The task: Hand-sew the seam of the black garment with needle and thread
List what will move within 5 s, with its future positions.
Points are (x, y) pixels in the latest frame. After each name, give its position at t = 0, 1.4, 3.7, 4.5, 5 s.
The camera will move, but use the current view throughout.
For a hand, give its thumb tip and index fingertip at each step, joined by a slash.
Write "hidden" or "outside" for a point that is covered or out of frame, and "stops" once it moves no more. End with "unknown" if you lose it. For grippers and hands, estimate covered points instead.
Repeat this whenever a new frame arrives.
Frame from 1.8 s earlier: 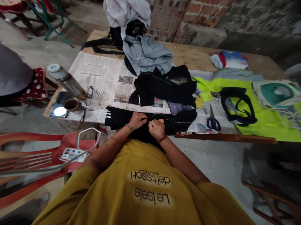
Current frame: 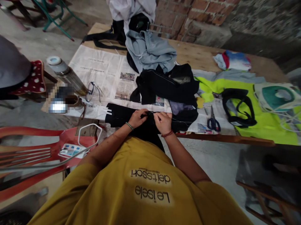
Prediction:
sewing needle with thread: (153, 113) (156, 102) hidden hidden (157, 114)
right hand: (154, 114)/(154, 117) (156, 100)/(158, 104) unknown

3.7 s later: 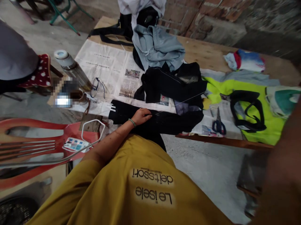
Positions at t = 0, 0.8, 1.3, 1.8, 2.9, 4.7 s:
sewing needle with thread: hidden hidden (161, 114) (164, 114) (167, 108) (224, 149)
left hand: (152, 115)/(151, 116) (152, 115)/(151, 116) (151, 115)/(152, 116) (136, 112)/(137, 113) (150, 113)/(149, 115) (150, 113)/(145, 116)

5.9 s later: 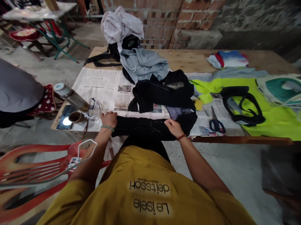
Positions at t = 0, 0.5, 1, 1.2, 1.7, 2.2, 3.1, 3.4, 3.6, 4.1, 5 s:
black garment with white stripes: (148, 128) (152, 128) (154, 128) (153, 128) (153, 128) (154, 126) stops
sewing needle with thread: (165, 121) (165, 122) (166, 122) (165, 122) (176, 117) (149, 128) (148, 128) stops
left hand: (113, 119)/(116, 119) (150, 117)/(154, 115) (147, 123)/(148, 122) (147, 125)/(148, 123) (147, 123)/(147, 123) (147, 125)/(147, 123) (147, 125)/(147, 124) (147, 125)/(148, 123) (146, 125)/(148, 122) (146, 124)/(146, 124) (145, 124)/(146, 124)
right hand: (165, 122)/(164, 124) (165, 123)/(165, 124) (166, 123)/(165, 124) (165, 123)/(165, 125) (178, 119)/(174, 117) (149, 132)/(148, 133) (148, 129)/(147, 131) stops

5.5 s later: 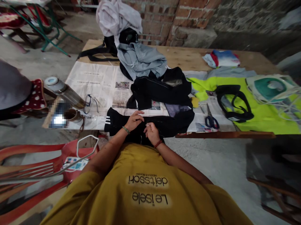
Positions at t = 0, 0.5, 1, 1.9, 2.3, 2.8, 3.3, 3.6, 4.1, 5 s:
sewing needle with thread: (146, 124) (146, 123) (146, 124) (146, 123) (146, 122) (147, 124) (146, 123) (146, 119) (146, 117) (145, 116)
right hand: (147, 124)/(146, 126) (147, 124)/(146, 126) (147, 124)/(146, 126) (146, 123)/(145, 125) (146, 121)/(146, 124) (146, 125)/(146, 126) (145, 124)/(146, 127) (146, 121)/(145, 125) (147, 115)/(148, 119) (144, 115)/(146, 115)

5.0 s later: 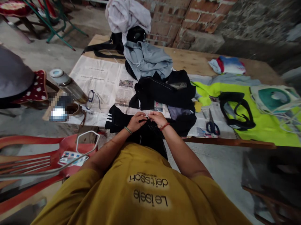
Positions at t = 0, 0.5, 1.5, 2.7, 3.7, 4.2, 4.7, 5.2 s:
sewing needle with thread: (148, 116) (148, 116) (149, 117) (155, 106) hidden hidden (219, 111) (157, 124)
right hand: (147, 115)/(148, 116) (147, 115)/(149, 116) (148, 114)/(149, 115) (156, 109)/(153, 109) unknown

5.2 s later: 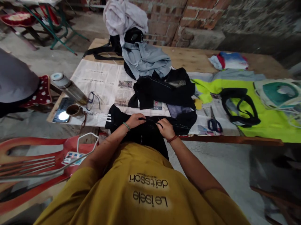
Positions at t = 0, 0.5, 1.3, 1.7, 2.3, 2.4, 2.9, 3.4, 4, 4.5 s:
sewing needle with thread: (157, 123) (163, 122) (163, 122) (163, 121) (150, 119) (149, 119) (151, 117) (188, 95) (162, 110) (167, 114)
left hand: (145, 121)/(146, 120) (130, 121)/(132, 120) (143, 125)/(144, 120) (144, 123)/(145, 123) stops
right hand: (157, 123)/(156, 124) (164, 124)/(161, 123) (164, 124)/(161, 123) (163, 125)/(162, 120) (152, 120)/(149, 120) (153, 120)/(149, 121) (155, 118)/(150, 119) (187, 97)/(187, 97) (164, 112)/(159, 112) (168, 114)/(166, 116)

